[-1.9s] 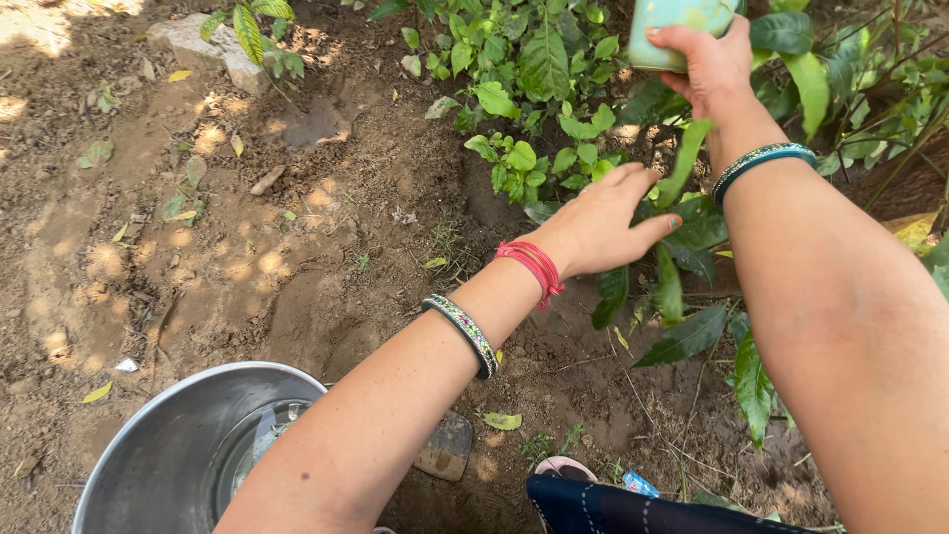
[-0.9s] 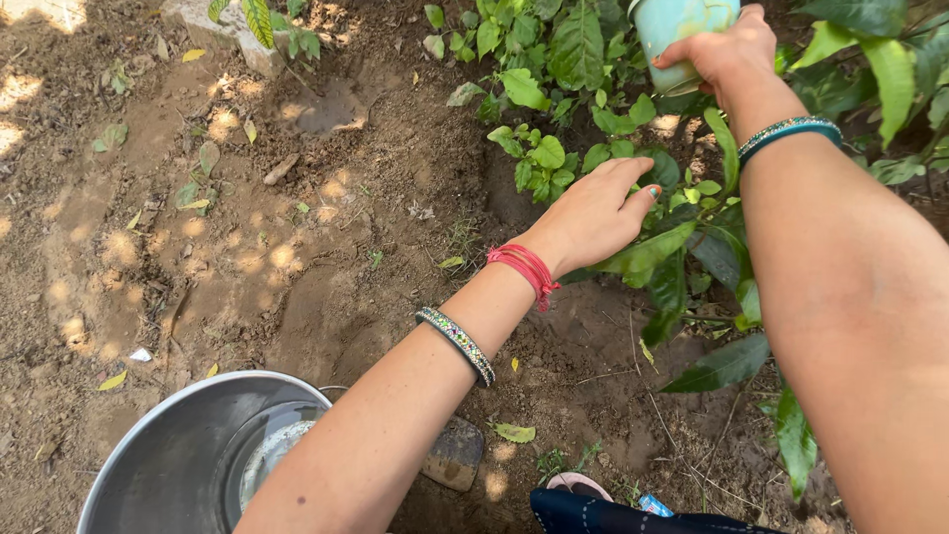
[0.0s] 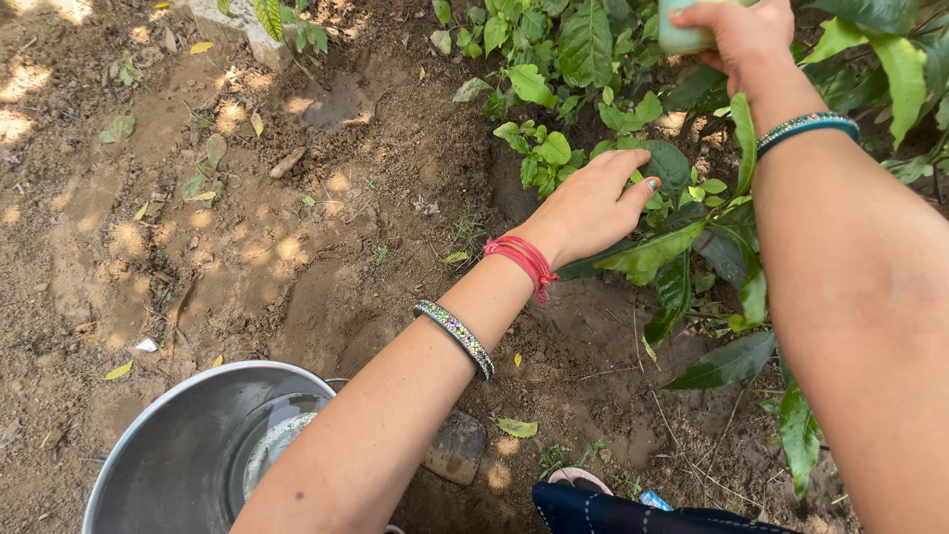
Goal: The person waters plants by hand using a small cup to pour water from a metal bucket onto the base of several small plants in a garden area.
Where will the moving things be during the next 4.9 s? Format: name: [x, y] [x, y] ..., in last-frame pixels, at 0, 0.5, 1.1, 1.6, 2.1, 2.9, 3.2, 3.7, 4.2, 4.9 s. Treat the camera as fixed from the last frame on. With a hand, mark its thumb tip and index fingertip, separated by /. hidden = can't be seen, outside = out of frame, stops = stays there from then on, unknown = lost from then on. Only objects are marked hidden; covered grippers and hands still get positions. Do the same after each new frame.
mint green plastic cup: [694, 21] [611, 13] outside [304, 52] [239, 200] [196, 327] [183, 363] [179, 422] [180, 419] [199, 419]
steel bucket: [205, 451] [205, 451] [205, 451] [205, 451] [205, 451] [205, 451] [205, 451] [205, 451] [205, 451] [246, 493]
left hand: [650, 183]/[641, 153] [592, 108]/[580, 78] [455, 5]/outside [345, 119]/[227, 24] [244, 279]/[155, 170] [190, 403]/[127, 295] [142, 447]/[130, 347] [138, 507]/[134, 463] [151, 495]/[137, 452] [175, 494]/[156, 450]

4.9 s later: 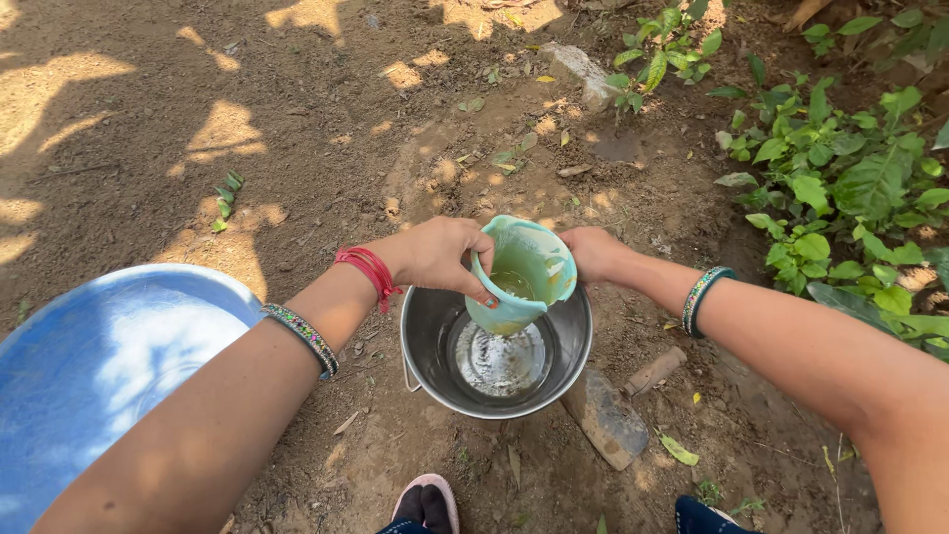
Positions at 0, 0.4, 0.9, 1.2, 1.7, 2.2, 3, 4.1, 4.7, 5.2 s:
mint green plastic cup: [519, 273] [525, 257] [537, 252] [532, 253] [531, 247] [536, 248] [511, 296] [500, 313] [494, 309] [517, 270]
steel bucket: [497, 344] [518, 318] [522, 315] [521, 303] stops
left hand: [485, 309]/[477, 279] [495, 296]/[484, 266] [507, 290]/[497, 260] [504, 291]/[493, 261] [504, 283]/[494, 257] [512, 287]/[494, 262] [487, 284]/[473, 254] [482, 278]/[470, 251] [486, 280]/[474, 252] [490, 257]/[470, 242]
right hand: [556, 272]/[549, 262] [568, 234]/[581, 232] [571, 240]/[581, 232] [590, 238]/[578, 206] [560, 288]/[565, 200] [550, 299]/[560, 203] [539, 337]/[542, 297] [537, 322]/[513, 296] [527, 336]/[519, 302] [546, 309]/[561, 272]

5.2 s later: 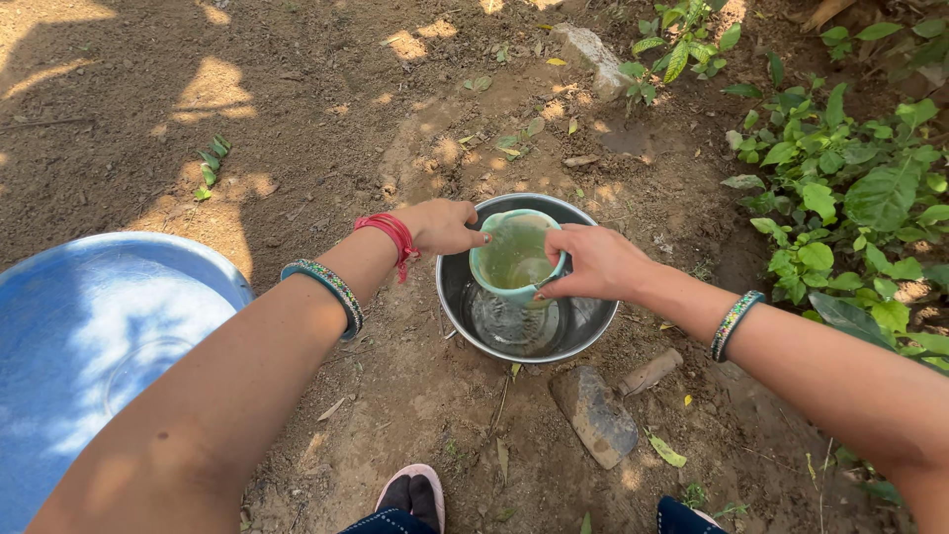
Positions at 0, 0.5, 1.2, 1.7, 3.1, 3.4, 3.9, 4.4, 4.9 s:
mint green plastic cup: [517, 257] [549, 221] [639, 178] [782, 136] [772, 144] [752, 153] [776, 167] outside outside
left hand: [489, 242]/[469, 225] [508, 209]/[505, 211] [594, 146]/[584, 164] [741, 89]/[696, 121] [742, 175]/[709, 151] [722, 184]/[690, 157] [753, 185]/[720, 147] [919, 220]/[877, 179] outside
right hand: [545, 298]/[561, 262] [580, 275]/[592, 227] [627, 250]/[668, 145] [745, 197]/[811, 111] [736, 177]/[802, 144] [714, 184]/[781, 155] [735, 200]/[807, 175] [944, 278]/outside outside

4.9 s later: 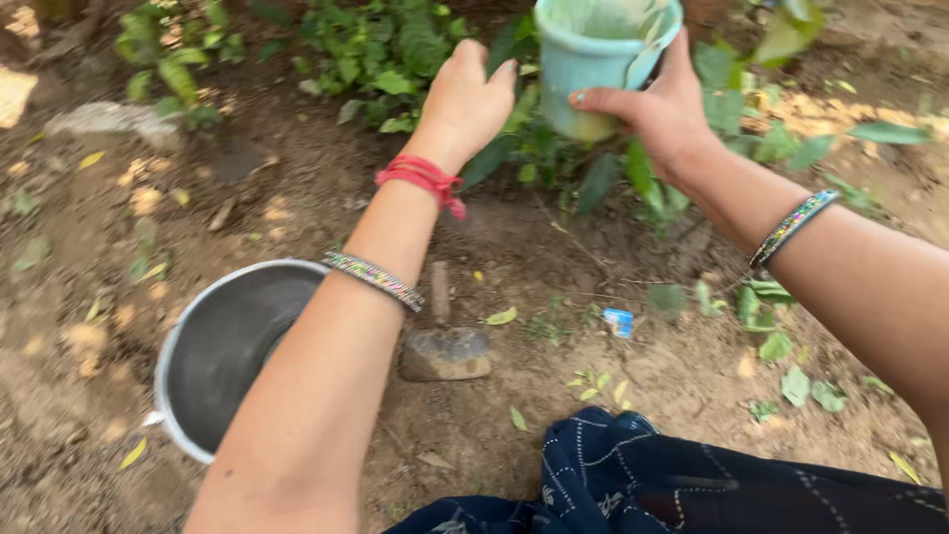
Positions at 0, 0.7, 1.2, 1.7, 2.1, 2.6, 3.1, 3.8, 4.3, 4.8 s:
mint green plastic cup: [603, 59] [843, 117] [925, 136] [902, 121] [834, 101] [810, 106] [829, 156] [814, 162] [774, 173] [747, 197]
left hand: [511, 64]/[480, 54] [699, 154]/[663, 140] [749, 168]/[715, 148] [736, 168]/[707, 149] [714, 164]/[687, 143] [687, 159]/[658, 142] [709, 152]/[683, 131] [708, 148]/[682, 132] [710, 155]/[684, 137] [705, 157]/[679, 139]
right hand: [580, 100]/[634, 10] [812, 167]/[878, 81] [888, 181]/outside [866, 162]/[935, 91] [802, 127]/[863, 82] [784, 139]/[843, 83] [807, 191]/[861, 131] [797, 191]/[845, 138] [762, 204]/[811, 149] [743, 229]/[786, 171]

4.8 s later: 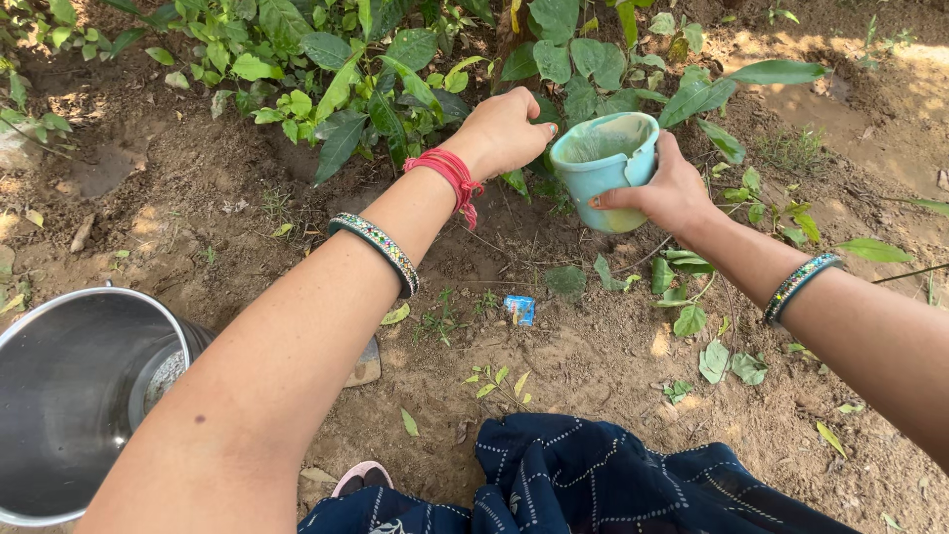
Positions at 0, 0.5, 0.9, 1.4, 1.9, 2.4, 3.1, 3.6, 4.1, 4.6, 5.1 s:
mint green plastic cup: [607, 169] [599, 170] [587, 161] [582, 155] [587, 153] [579, 115] [430, 215] [419, 260] [411, 271] [406, 264] [409, 260]
left hand: [552, 131]/[530, 113] [550, 136]/[528, 118] [546, 140]/[525, 122] [542, 143]/[521, 129] [543, 144]/[521, 130] [554, 147]/[500, 33] [416, 261]/[397, 243] [410, 299]/[396, 286] [404, 312]/[386, 292] [402, 302]/[391, 268] [403, 302]/[397, 258]
right hand: [601, 205]/[645, 137] [593, 202]/[638, 133] [579, 194]/[627, 121] [569, 188]/[616, 122] [576, 183]/[619, 121] [571, 172]/[608, 78] [532, 225]/[523, 194] [529, 239]/[520, 223] [494, 224]/[493, 204] [481, 220]/[480, 207] [483, 230]/[486, 225]

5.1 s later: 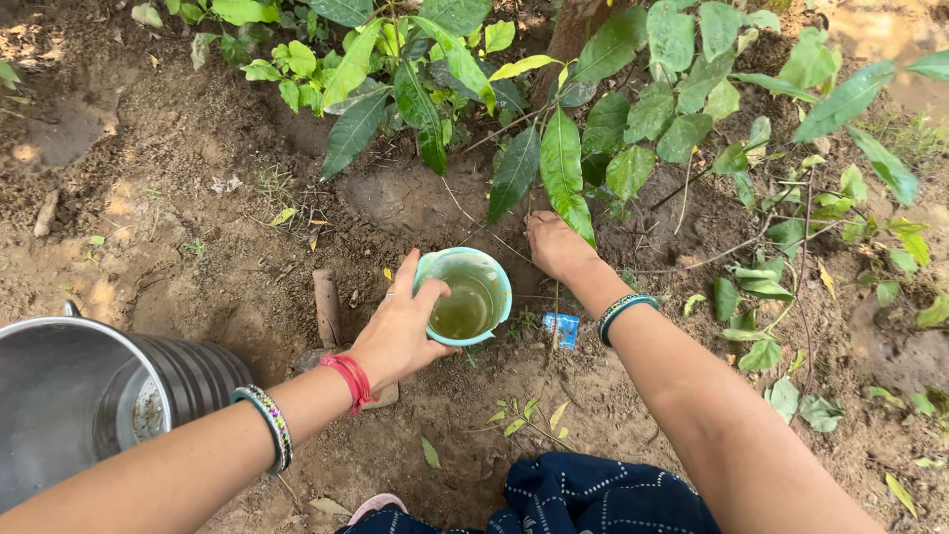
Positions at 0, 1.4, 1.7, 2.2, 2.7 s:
mint green plastic cup: [461, 297] [460, 299] [460, 300] [464, 300] [414, 393]
left hand: [454, 350]/[447, 294] [453, 358]/[427, 328] [452, 358]/[428, 326] [459, 359]/[428, 332] [400, 455]/[372, 428]
right hand: [531, 232]/[533, 224] [584, 215]/[566, 198] [582, 213]/[561, 193] [594, 218]/[596, 196] [561, 251]/[578, 245]

